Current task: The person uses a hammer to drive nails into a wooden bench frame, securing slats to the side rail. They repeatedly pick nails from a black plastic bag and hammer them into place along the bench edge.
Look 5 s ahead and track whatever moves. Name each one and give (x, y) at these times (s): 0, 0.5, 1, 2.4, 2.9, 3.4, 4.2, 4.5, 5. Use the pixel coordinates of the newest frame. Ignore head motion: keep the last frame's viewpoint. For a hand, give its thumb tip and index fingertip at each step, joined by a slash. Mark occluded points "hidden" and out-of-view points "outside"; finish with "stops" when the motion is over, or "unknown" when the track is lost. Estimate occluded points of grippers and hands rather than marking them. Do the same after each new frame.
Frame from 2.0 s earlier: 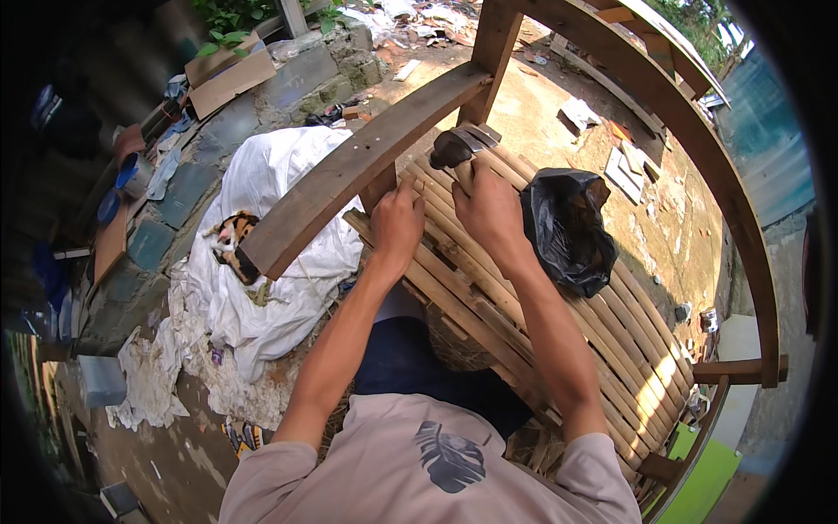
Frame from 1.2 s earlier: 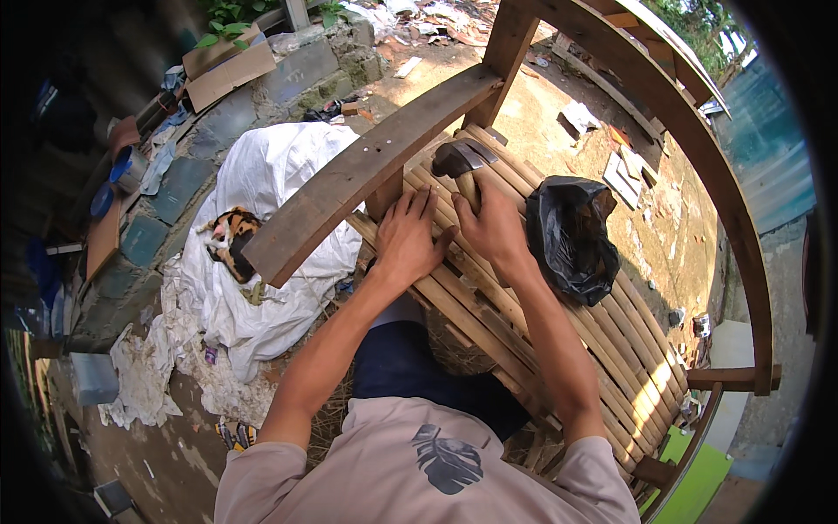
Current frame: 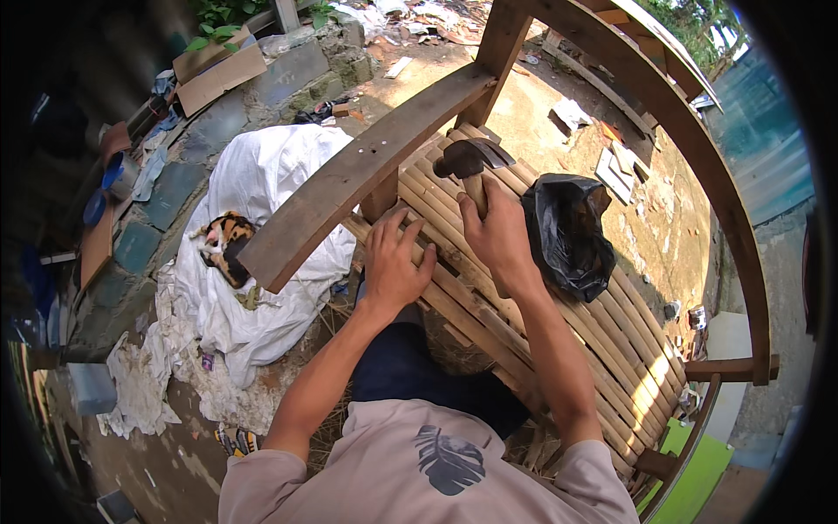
claw hammer with wooden handle: (474, 186) (459, 200) (461, 179) (447, 184) (509, 282) (591, 326) (581, 327) (580, 327) (533, 286)
small metal nail: hidden hidden hidden hidden hidden hidden (560, 243) (537, 280) (493, 294)
left hand: (430, 248)/(422, 222) (426, 247)/(420, 221) (422, 248)/(418, 220) (418, 246)/(415, 218) (426, 245)/(419, 219) (558, 241)/(571, 231) (555, 241)/(554, 233) (531, 283)/(527, 277) (491, 296)/(490, 290)
right hand: (462, 197)/(476, 188) (454, 203)/(467, 197) (453, 195)/(468, 185) (441, 210)/(455, 200) (501, 284)/(516, 275) (580, 312)/(573, 321) (571, 314)/(563, 322) (563, 317)/(564, 319) (504, 288)/(519, 283)

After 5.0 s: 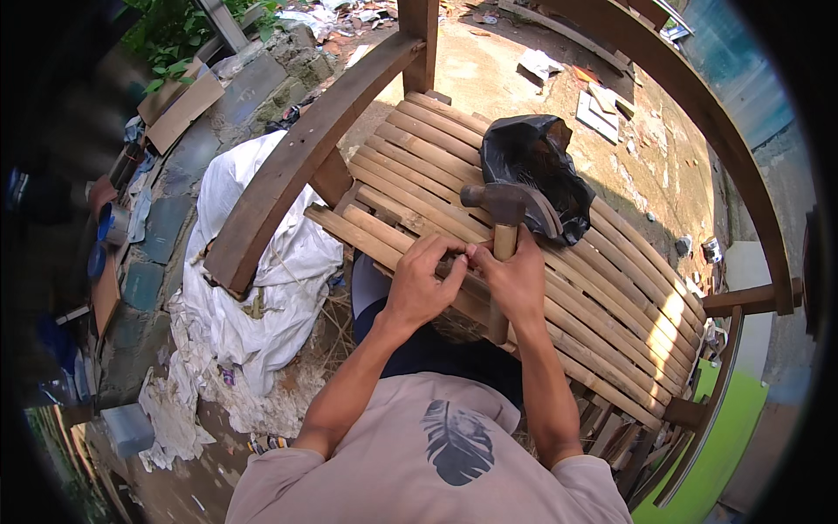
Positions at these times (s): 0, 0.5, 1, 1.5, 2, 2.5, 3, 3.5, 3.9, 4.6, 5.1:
claw hammer with wooden handle: (505, 237) (443, 204) (436, 192) (439, 191) (440, 192) (442, 192) (483, 263) (544, 286) stops
small metal nail: (463, 254) (373, 207) hidden hidden hidden hidden hidden hidden hidden hidden hidden
left hand: (461, 257)/(460, 250) (381, 208)/(379, 198) (360, 174)/(356, 169) (358, 173)/(355, 170) (359, 172)/(357, 169) (369, 171)/(367, 172) (461, 150)/(460, 149) (504, 178)/(510, 169) (498, 184)/(504, 172) stops
right hand: (473, 245)/(490, 238) (418, 214)/(440, 208) (417, 202)/(436, 206) (419, 200)/(435, 203) (422, 199)/(437, 205) (423, 199)/(438, 206) (467, 275)/(486, 269) (526, 287)/(530, 292) stops

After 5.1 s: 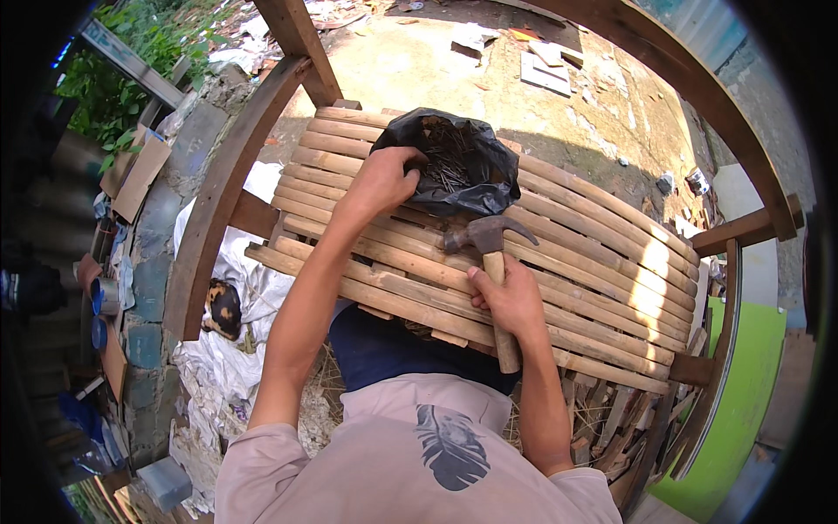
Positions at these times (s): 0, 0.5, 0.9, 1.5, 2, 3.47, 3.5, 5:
claw hammer with wooden handle: (494, 266) (495, 265) (495, 263) (503, 264) (508, 261) (434, 229) (421, 221) (313, 183)
small metal nail: hidden hidden hidden (370, 212) (296, 210) (296, 204) (296, 205) hidden
left hand: (420, 176)/(423, 164) (427, 167)/(423, 161) (421, 166)/(416, 163) (359, 207)/(365, 205) (295, 216)/(291, 208) (296, 208)/(294, 203) stops
right hand: (473, 270)/(479, 275) (475, 268)/(480, 275) (474, 266)/(480, 273) (479, 264)/(486, 270) (484, 262)/(492, 269) (410, 242)/(424, 237) (395, 235)/(412, 228) (312, 203)/(323, 184)

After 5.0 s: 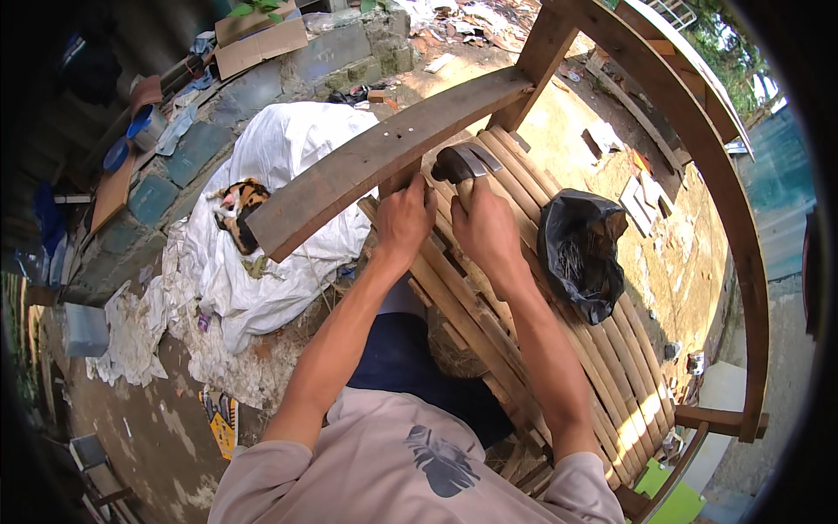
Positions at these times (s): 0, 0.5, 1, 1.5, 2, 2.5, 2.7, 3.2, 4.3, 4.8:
claw hammer with wooden handle: (466, 189) (469, 190) (480, 195) (467, 193) (474, 186) (486, 191) (473, 195) (475, 190) (466, 194) (485, 187)
left hand: (433, 192)/(423, 189) (434, 192)/(424, 185) (434, 193)/(431, 187) (434, 194)/(431, 189) (436, 197)/(431, 190) (474, 262)/(458, 224) (468, 261)/(458, 226) (462, 265)/(453, 227) (457, 270)/(456, 230) (457, 270)/(452, 227)
right hand: (456, 205)/(473, 195) (460, 204)/(476, 194) (469, 207)/(486, 201) (459, 204)/(475, 195) (463, 199)/(482, 191) (475, 201)/(493, 190) (462, 208)/(478, 194) (465, 207)/(478, 189) (472, 214)/(480, 198) (477, 206)/(487, 187)

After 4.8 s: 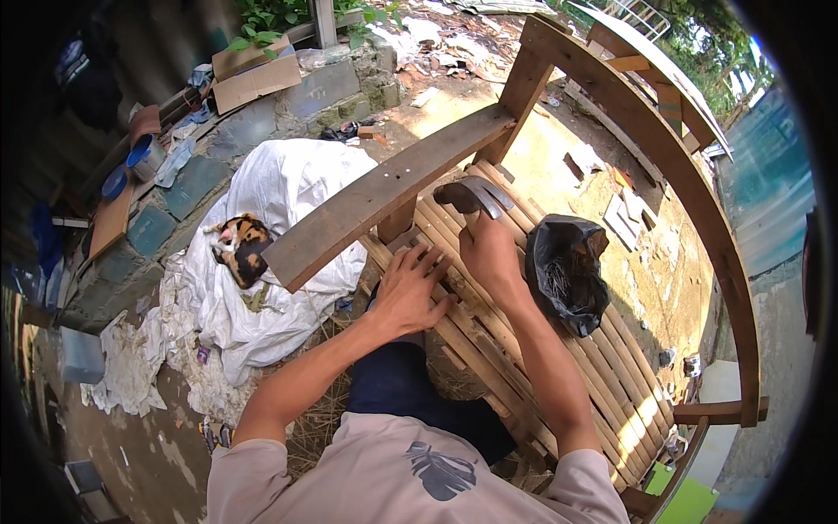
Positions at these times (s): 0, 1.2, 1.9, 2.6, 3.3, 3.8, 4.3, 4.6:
claw hammer with wooden handle: (473, 220) (460, 230) (463, 230) (502, 351) (517, 357) (507, 349) (501, 346) (494, 350)
left hand: (451, 298)/(444, 259) (450, 300)/(446, 261) (448, 305)/(442, 259) (434, 293)/(434, 252) (442, 297)/(439, 255) (439, 297)/(438, 257) (537, 272)/(542, 260) (533, 266)/(539, 260)
right hand: (466, 238)/(474, 220) (463, 246)/(469, 232) (467, 255)/(475, 242) (503, 359)/(513, 344) (514, 362)/(525, 348) (509, 359)/(518, 346) (506, 356)/(514, 344) (501, 351)/(503, 346)

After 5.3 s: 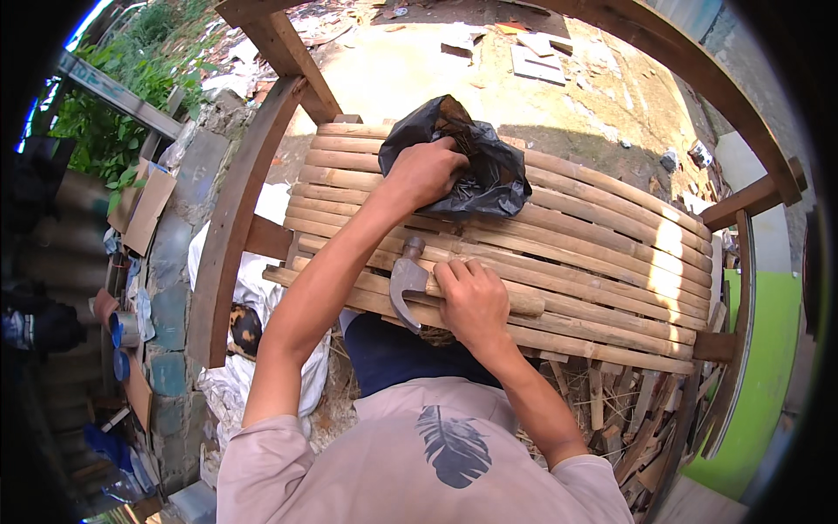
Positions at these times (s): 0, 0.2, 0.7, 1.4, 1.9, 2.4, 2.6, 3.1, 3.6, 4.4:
claw hammer with wooden handle: (437, 286) (438, 286) (438, 284) (441, 283) (443, 281) (444, 283) (444, 284) (443, 284) (445, 282) (423, 275)
small metal nail: hidden hidden hidden hidden hidden hidden hidden hidden (462, 131) (303, 232)
left hand: (452, 172)/(460, 166) (453, 170)/(464, 164) (456, 172)/(462, 162) (472, 172)/(468, 157) (467, 155)/(468, 144) (459, 164)/(469, 153) (457, 166)/(470, 163) (465, 158)/(467, 157) (453, 147)/(459, 133) (306, 239)/(301, 234)
right hand: (447, 284)/(444, 277) (448, 284)/(445, 276) (450, 284)/(445, 276) (452, 285)/(447, 274) (458, 285)/(450, 272) (457, 289)/(450, 273) (457, 290)/(449, 273) (455, 284)/(448, 274) (456, 285)/(449, 273) (435, 278)/(424, 265)

